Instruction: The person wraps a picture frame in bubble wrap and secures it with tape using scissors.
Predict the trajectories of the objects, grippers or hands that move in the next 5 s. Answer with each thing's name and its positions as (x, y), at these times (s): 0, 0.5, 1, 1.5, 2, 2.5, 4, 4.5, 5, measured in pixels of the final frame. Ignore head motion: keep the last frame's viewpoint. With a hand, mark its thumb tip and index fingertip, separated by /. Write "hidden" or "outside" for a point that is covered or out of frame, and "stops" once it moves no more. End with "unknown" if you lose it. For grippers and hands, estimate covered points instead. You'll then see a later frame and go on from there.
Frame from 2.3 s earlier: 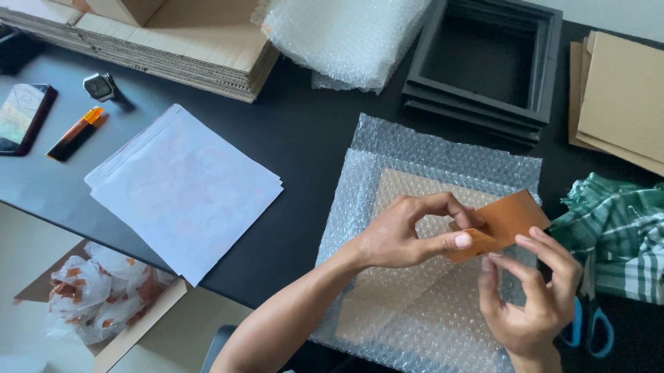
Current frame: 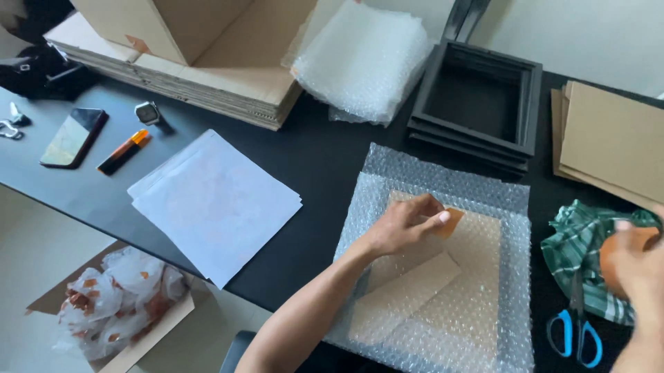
bubble-wrapped picture frame: (436, 275) (436, 275) (436, 275) (429, 264) (428, 257) (442, 258) (452, 245) stops
small piece of orange tape: (449, 222) (441, 212) (454, 196) (455, 197) (455, 198) (477, 206) (459, 209) (459, 213) (470, 201)
left hand: (451, 217)/(443, 216) (445, 206)/(439, 207) (456, 191)/(444, 195) (457, 189)/(444, 195) (457, 199)/(447, 198) (472, 208)/(459, 200) (458, 204)/(447, 204) (462, 203)/(448, 203) (447, 189)/(444, 208)

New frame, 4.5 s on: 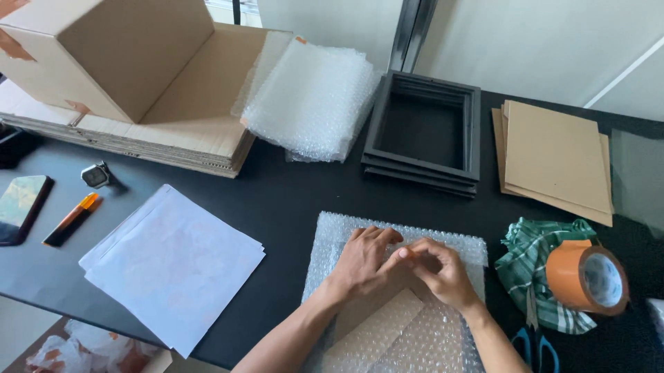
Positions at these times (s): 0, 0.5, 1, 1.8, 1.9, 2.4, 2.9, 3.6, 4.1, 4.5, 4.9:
small piece of orange tape: (410, 256) (421, 239) (409, 263) (400, 268) (400, 271) (397, 273) (396, 271) (390, 273) (390, 277) (391, 277) (417, 265)
left hand: (407, 252)/(401, 244) (392, 239)/(397, 250) (392, 238)/(393, 265) (389, 248)/(390, 268) (390, 249)/(397, 258) (390, 253)/(395, 257) (388, 252)/(393, 257) (390, 258)/(390, 260) (393, 263)/(391, 262) (392, 264)/(391, 263) (388, 265)/(396, 246)
right hand: (405, 263)/(401, 261) (414, 249)/(414, 240) (406, 260)/(413, 262) (402, 259)/(414, 265) (402, 260)/(414, 267) (398, 263)/(412, 267) (396, 261)/(409, 265) (407, 252)/(408, 250) (400, 264)/(398, 266) (400, 264)/(397, 258) (418, 255)/(416, 260)

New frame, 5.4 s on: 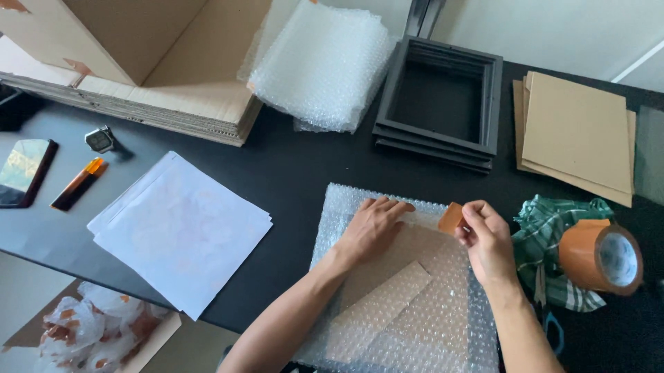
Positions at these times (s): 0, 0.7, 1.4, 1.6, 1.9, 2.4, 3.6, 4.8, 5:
small piece of orange tape: (450, 219) (448, 183) (439, 186) (439, 187) (441, 187) (415, 227) (419, 224) (415, 225) (414, 222)
left hand: (400, 226)/(411, 213) (407, 212)/(405, 210) (404, 215)/(403, 212) (405, 226)/(408, 212) (399, 222)/(402, 219) (401, 226)/(401, 225) (405, 225)/(406, 223) (408, 228)/(407, 218) (407, 229)/(408, 216)
right hand: (464, 211)/(463, 213) (422, 231)/(451, 196) (423, 228)/(442, 197) (426, 226)/(442, 198) (430, 225)/(448, 197) (428, 216)/(424, 221) (423, 215)/(433, 221) (423, 229)/(431, 229) (419, 234)/(428, 231)

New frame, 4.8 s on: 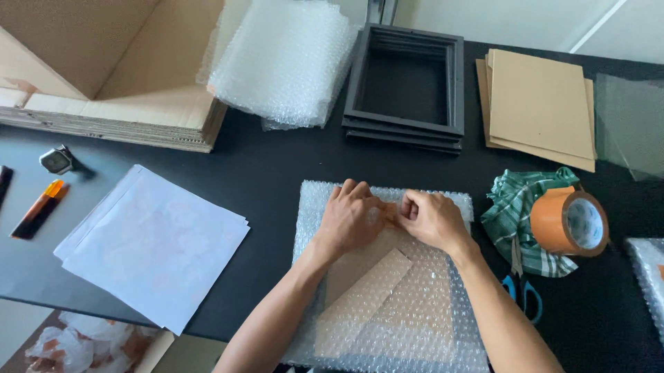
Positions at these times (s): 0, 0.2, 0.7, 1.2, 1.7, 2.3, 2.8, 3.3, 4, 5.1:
bubble-wrapped picture frame: (384, 277) (383, 274) (383, 275) (383, 274) (382, 273) (384, 273) (384, 272) (384, 274) (385, 278) (369, 255)
small piece of orange tape: (390, 214) (388, 212) (390, 215) (389, 210) (387, 214) (389, 215) (389, 217) (388, 219) (389, 216) (344, 199)
left hand: (382, 219)/(381, 208) (382, 220)/(381, 206) (385, 232)/(385, 207) (382, 229)/(383, 215) (387, 224)/(391, 215) (381, 223)/(381, 213) (381, 221)/(381, 206) (382, 217)/(384, 208) (374, 218)/(376, 209) (343, 196)/(344, 187)
right hand: (397, 218)/(405, 217) (393, 223)/(403, 219) (393, 229)/(405, 229) (389, 225)/(393, 225) (389, 221)/(389, 208) (390, 220)/(391, 210) (390, 221)/(391, 199) (388, 221)/(390, 205) (433, 229)/(432, 225) (430, 316)/(419, 295)

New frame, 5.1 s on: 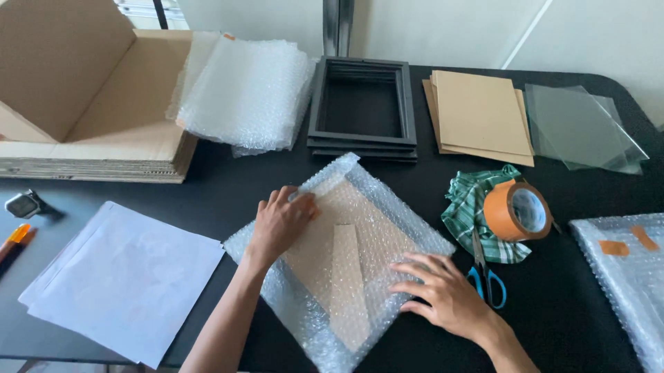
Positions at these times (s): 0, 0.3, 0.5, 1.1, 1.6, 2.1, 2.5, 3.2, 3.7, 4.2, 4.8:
bubble-wrapped picture frame: (340, 259) (349, 258) (355, 259) (372, 231) stops
roll of orange-brown tape: (517, 211) (517, 211) (517, 211) (517, 211) (517, 211) (517, 211) (517, 211) (466, 221) (394, 267) (398, 262) (418, 236)
small piece of orange tape: (313, 210) (301, 227) (301, 238) (320, 218) (320, 218) (320, 218) (320, 218) (320, 218) (320, 218) (320, 218) hidden
left hand: (312, 207)/(312, 200) (299, 234)/(297, 215) (301, 248)/(301, 227) (324, 268)/(321, 243) (334, 305)/(328, 292) (349, 310)/(340, 290) (352, 297)/(348, 284) (359, 280)/(358, 269) (371, 260)/(369, 241) (366, 242)/(363, 244) (352, 216)/(351, 217)
right hand: (403, 310)/(391, 292) (421, 274)/(416, 251) (424, 259)/(432, 231) (402, 258)/(410, 229) (363, 321)/(363, 293) (367, 298)/(363, 288) (408, 275)/(407, 262) (462, 247)/(475, 241) (407, 300)/(405, 290) (407, 286)/(407, 274) (412, 244)/(412, 231)

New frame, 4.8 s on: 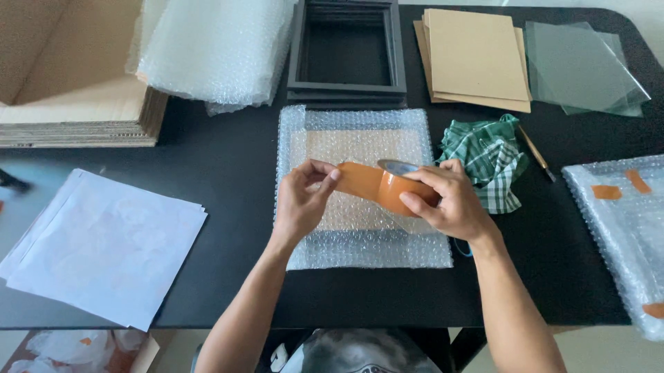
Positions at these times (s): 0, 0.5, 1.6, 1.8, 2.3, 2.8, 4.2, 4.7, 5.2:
roll of orange-brown tape: (407, 188) (395, 166) (389, 174) stops
blue-handled scissors: (464, 236) (464, 236) (481, 224) (486, 215) (379, 171) (361, 153) (361, 162) (362, 168) (493, 185)
left hand: (337, 170)/(335, 172) (332, 180)/(330, 173) (324, 187)/(324, 184) (327, 188)/(326, 183) (330, 183)/(326, 182) (330, 183)/(327, 183) (318, 174)/(315, 178) (319, 175)/(315, 175) (330, 186)/(327, 177)
right hand: (399, 196)/(401, 183) (385, 193)/(390, 177) (486, 246)/(497, 229) (494, 234)/(496, 196) (405, 179)/(384, 152) (396, 155)/(374, 137) (396, 163)/(372, 147) (396, 208)/(368, 165) (495, 189)/(515, 183)

